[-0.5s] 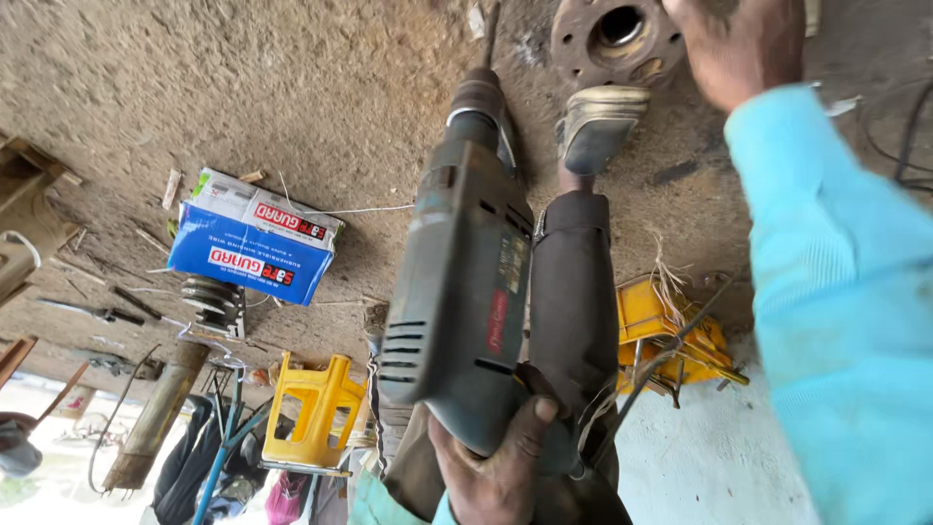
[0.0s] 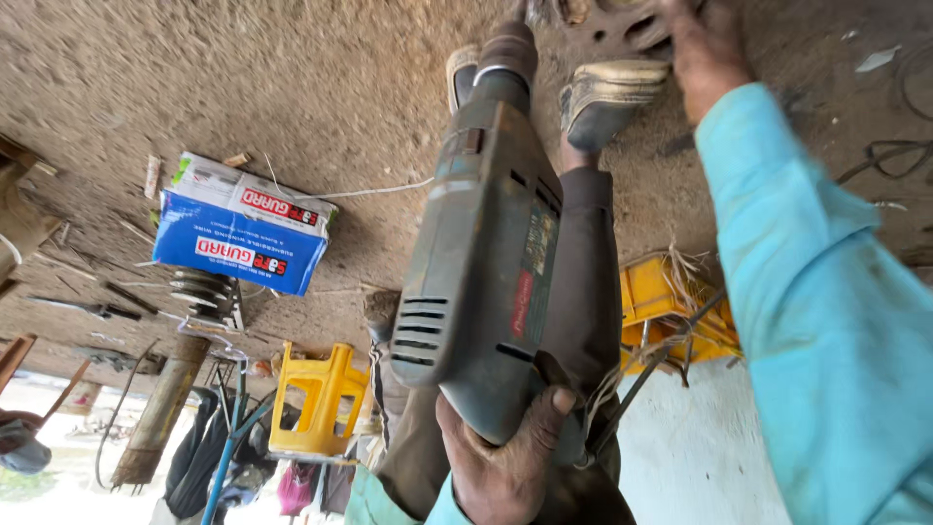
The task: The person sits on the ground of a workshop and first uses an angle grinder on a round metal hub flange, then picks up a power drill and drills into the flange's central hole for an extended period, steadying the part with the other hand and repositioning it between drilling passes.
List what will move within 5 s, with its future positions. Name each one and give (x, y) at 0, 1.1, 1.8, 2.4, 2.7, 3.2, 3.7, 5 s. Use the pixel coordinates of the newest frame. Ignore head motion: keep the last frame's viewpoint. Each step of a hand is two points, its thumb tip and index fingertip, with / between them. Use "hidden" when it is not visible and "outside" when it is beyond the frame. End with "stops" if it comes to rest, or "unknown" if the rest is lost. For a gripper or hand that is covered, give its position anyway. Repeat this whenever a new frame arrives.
grey corded power drill: (481, 241) (583, 217) (619, 183) (626, 190) (612, 175) (655, 169) (665, 166) (444, 223)
left hand: (569, 391)/(538, 358) (658, 384)/(635, 366) (697, 354)/(658, 316) (720, 349)/(681, 308) (708, 348)/(677, 319) (758, 328)/(719, 288) (768, 324)/(732, 285) (521, 334)/(505, 311)

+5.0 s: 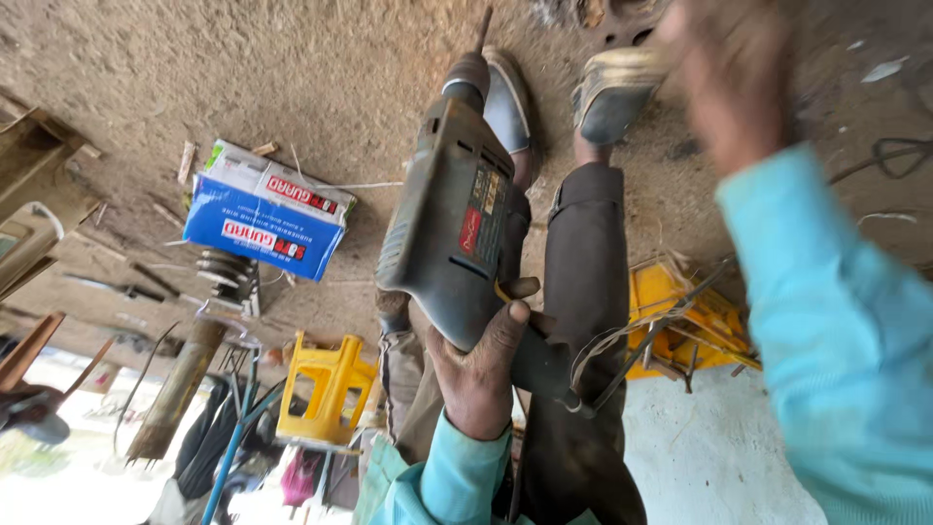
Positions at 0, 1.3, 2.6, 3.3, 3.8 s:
grey corded power drill: (456, 209) (931, 262) outside outside outside
round rusty metal hub flange: (624, 9) (624, 9) (624, 9) (624, 9) outside
left hand: (521, 310)/(508, 290) (593, 347)/(575, 289) (693, 266)/(661, 244) (624, 48)/(548, 9) outside

